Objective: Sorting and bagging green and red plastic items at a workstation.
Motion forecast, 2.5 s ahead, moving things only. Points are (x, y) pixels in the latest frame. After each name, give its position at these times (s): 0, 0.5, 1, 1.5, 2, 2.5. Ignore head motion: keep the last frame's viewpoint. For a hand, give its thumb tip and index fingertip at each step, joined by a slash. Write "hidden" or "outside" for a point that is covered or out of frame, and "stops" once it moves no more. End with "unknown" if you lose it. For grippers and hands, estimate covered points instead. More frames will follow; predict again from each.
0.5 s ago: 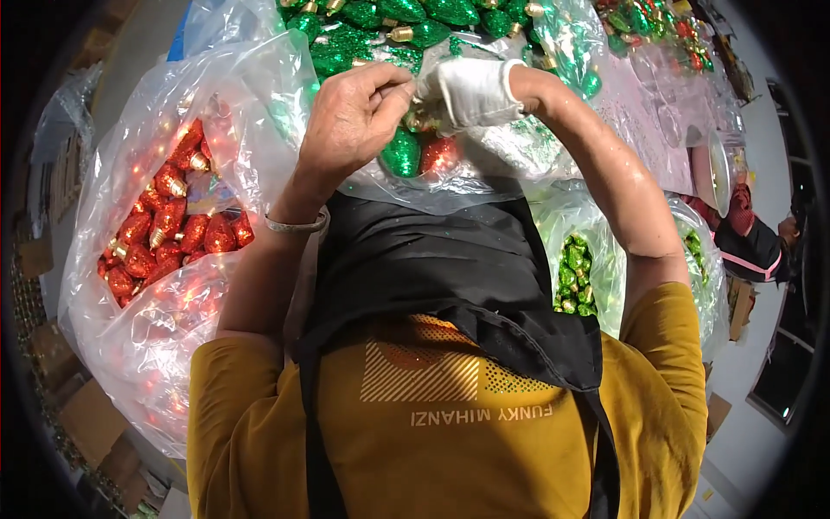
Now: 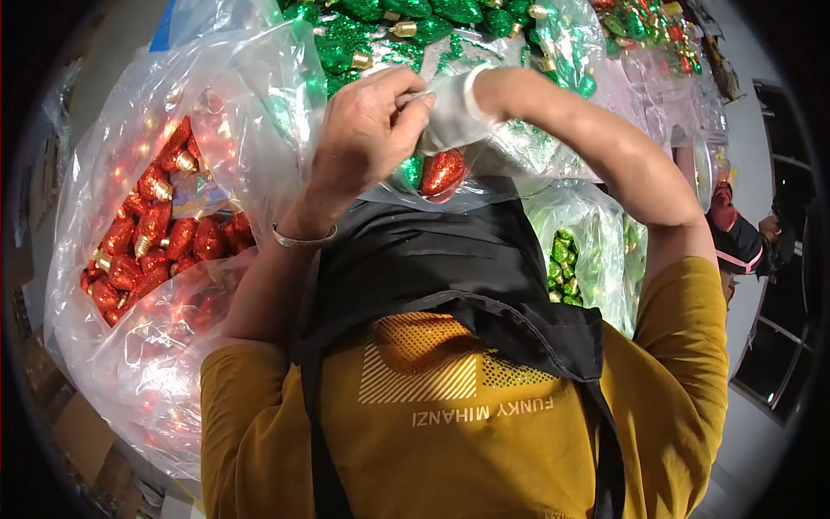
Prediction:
small clear plastic bag: (434, 169) (435, 171) (445, 186) (443, 182) (452, 173) (447, 156)
green glitter bulb ornament: (410, 170) (412, 172) (410, 169) (417, 173) (428, 166) (424, 149)
red glitter bulb ornament: (442, 173) (440, 177) (424, 189) (458, 181) (463, 182) (455, 175)
left hand: (422, 99)/(419, 94) (433, 109)/(426, 104) (425, 115)/(424, 106) (431, 113)/(428, 105) (439, 114)/(438, 104) (426, 93)/(430, 83)
right hand: (432, 152)/(438, 137) (424, 133)/(430, 123) (418, 182)/(408, 171) (422, 159)/(421, 144) (462, 158)/(457, 145) (537, 130)/(520, 117)

